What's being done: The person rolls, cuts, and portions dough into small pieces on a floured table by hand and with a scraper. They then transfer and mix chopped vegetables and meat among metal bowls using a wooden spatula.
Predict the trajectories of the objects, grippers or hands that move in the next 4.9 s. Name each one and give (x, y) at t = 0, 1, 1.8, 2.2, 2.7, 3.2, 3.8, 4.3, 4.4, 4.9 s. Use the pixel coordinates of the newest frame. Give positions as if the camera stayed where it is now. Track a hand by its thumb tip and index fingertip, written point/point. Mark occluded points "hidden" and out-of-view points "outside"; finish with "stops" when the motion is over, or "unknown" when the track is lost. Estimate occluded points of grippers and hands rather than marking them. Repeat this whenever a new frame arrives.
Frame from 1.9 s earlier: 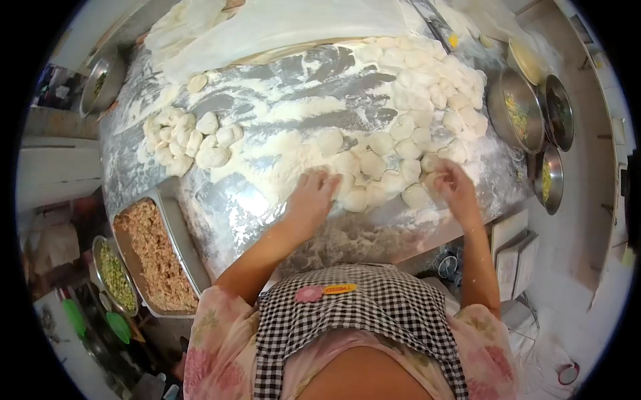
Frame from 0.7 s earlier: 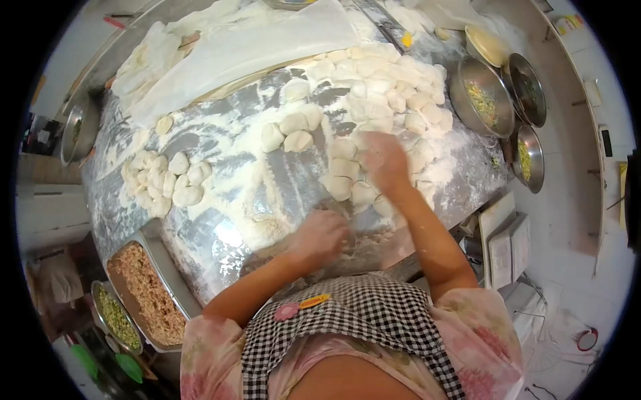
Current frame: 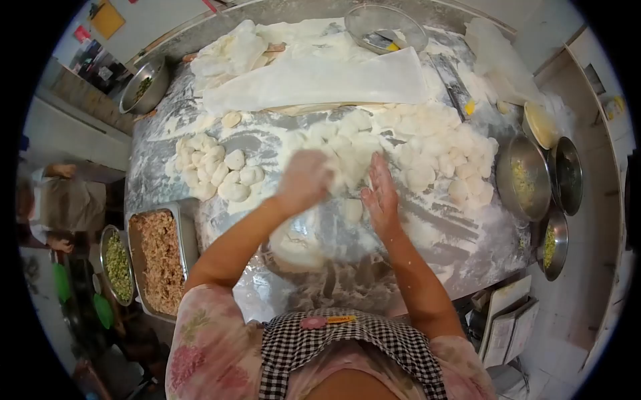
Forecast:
left hand: (324, 187)/(327, 177) (313, 283)/(318, 268) (316, 289)/(305, 261) (244, 230)/(222, 216) (195, 167)/(158, 152) (51, 127)/(55, 119) (346, 240)/(353, 226) (318, 222)/(327, 215) (279, 246)/(286, 236) (292, 262)/(293, 244)
right hand: (367, 191)/(378, 161) (359, 259)/(359, 240) (348, 317)/(349, 288) (318, 311)/(309, 292) (320, 305)/(308, 293) (322, 303)/(312, 287) (413, 279)/(424, 265) (418, 272)/(426, 257) stops

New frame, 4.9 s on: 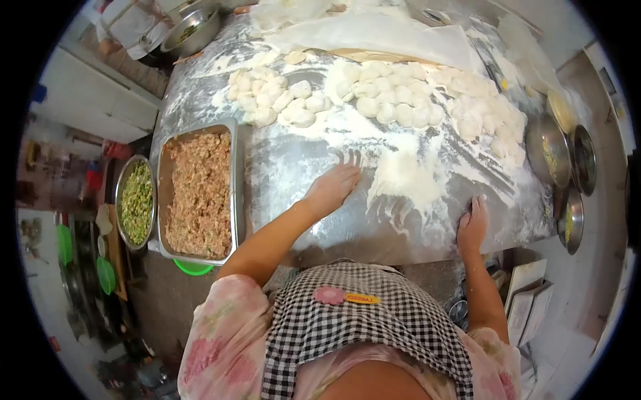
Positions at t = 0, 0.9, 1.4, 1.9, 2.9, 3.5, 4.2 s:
heap of floured dough pieces: (484, 115) (484, 115) (484, 115) (484, 115) (487, 113) (490, 115) (492, 135)
left hand: (354, 190)/(358, 171) (362, 201)/(364, 175) (349, 150)/(346, 139) (326, 145)/(323, 133) stops
right hand: (469, 214)/(475, 199) (468, 215)/(476, 199) (469, 209)/(475, 193) (428, 107)/(423, 100) (444, 74)/(453, 70) (447, 112)/(441, 84) (489, 173)/(492, 156)

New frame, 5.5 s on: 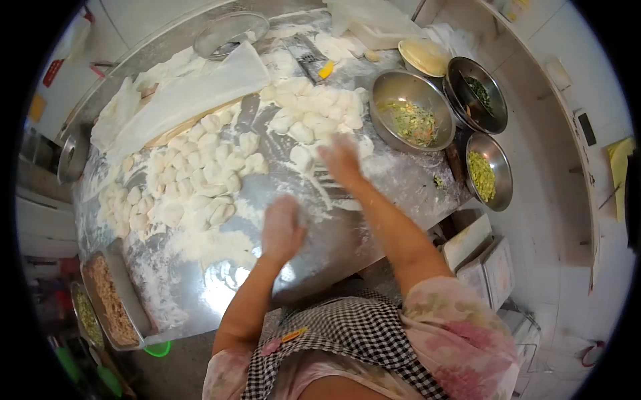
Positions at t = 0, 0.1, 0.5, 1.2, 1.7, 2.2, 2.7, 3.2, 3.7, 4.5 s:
left hand: (300, 224)/(293, 202) (283, 207)/(268, 189) (270, 203)/(257, 193) (292, 179)/(286, 167) (174, 301)/(161, 306) (179, 266)/(177, 255) (200, 293)/(205, 293) (271, 265)/(272, 261) (314, 188)/(310, 172) (181, 279)/(188, 273)
right hand: (322, 153)/(328, 139) (315, 176)/(314, 160) (387, 196)/(380, 192) (339, 157)/(303, 131) (304, 259)/(289, 243) (259, 285)/(243, 274) (263, 289)/(246, 281) (346, 256)/(336, 244) (362, 235)/(354, 227) (419, 196)/(416, 188)

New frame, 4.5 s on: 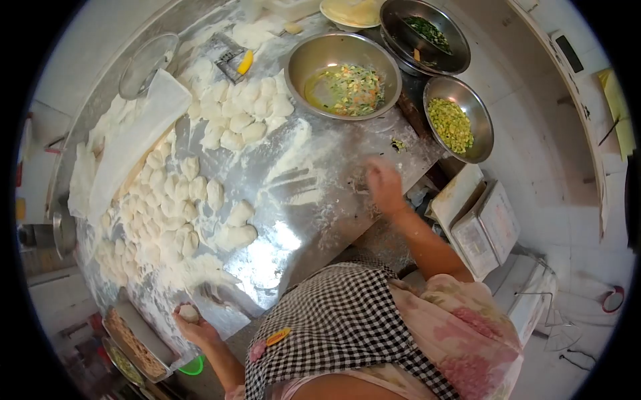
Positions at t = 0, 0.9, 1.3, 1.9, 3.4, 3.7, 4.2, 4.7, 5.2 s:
steel bowl of pale mixed vegetable filling: (343, 77) (326, 49) (310, 42) (310, 42) (303, 76) (316, 156) (319, 159) (270, 115) (254, 111)
shallow steel dish of dark chopped greens: (426, 34) (426, 34) (426, 34) (426, 34) (426, 34) (426, 34) (423, 32) (397, 30) (349, 71)
heap of floured dough pieces: (238, 108) (243, 107) (234, 111) (198, 153) stops
left hand: (173, 311)/(178, 304) (285, 136)/(288, 121) (283, 108)/(278, 92) (202, 206)/(194, 197) (238, 192)/(217, 177) (255, 215)/(246, 203) (288, 200)/(286, 198) (259, 154)/(262, 154) (235, 205)/(240, 197)
right hand: (370, 172)/(365, 164) (357, 67)/(351, 70) (311, 95)/(307, 92) (304, 130)/(303, 102) (346, 84)/(344, 90) (434, 52)/(424, 57) (436, 46)/(430, 47) (431, 58)/(430, 60) (377, 90)/(378, 94)

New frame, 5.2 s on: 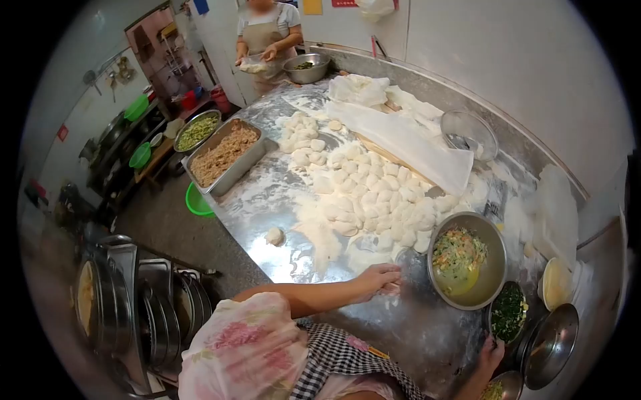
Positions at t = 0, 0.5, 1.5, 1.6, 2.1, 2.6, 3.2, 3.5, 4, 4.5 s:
steel bowl of chopped greens and brown pickles: (306, 67) (306, 67) (306, 67) (306, 67) (306, 67) (306, 67) (308, 67) (290, 73) (304, 155) (398, 343)
left hand: (399, 272)/(401, 271) (292, 183)/(299, 182) (290, 79)/(293, 79) (293, 80)/(295, 78) (295, 77)/(297, 78) (277, 74)/(283, 80) (258, 61)/(262, 65) (242, 80)/(246, 71) (236, 134)/(247, 133) (358, 321)/(374, 311)
right hand: (498, 339)/(495, 341) (481, 343)/(487, 337) (402, 352)/(401, 351) (398, 350)/(398, 349) (389, 340)/(387, 338) (381, 331)/(381, 330) (371, 284)/(373, 283) (349, 273)/(349, 269) (353, 298)/(358, 293) (438, 385)/(446, 387)

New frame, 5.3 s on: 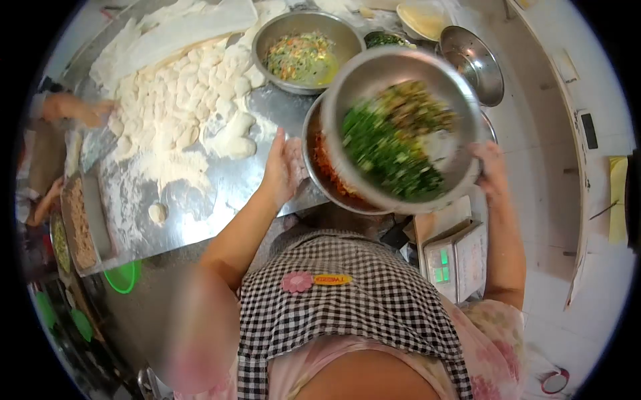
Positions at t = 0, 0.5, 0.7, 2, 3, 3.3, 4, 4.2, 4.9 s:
steel bowl of chopped greens and brown pickles: (403, 130) (504, 116) (487, 108) (476, 71) (486, 70) stops
steel bowl of chopped carrots: (353, 155) (364, 146) (367, 148) (365, 153) (367, 152) stops
left hand: (280, 129)/(315, 138) (285, 129)/(314, 139) (311, 140)/(317, 141) (311, 149)/(306, 151) (309, 150)/(303, 149) (310, 149)/(307, 144) (312, 148)/(307, 142) stops
right hand: (473, 149)/(470, 145) (530, 167)/(528, 165) (515, 156)/(511, 154) (497, 98)/(492, 99) (447, 81)/(453, 79) (457, 82)/(459, 80) (491, 96)/(483, 98) (490, 95)/(483, 98) (492, 99)/(489, 101)

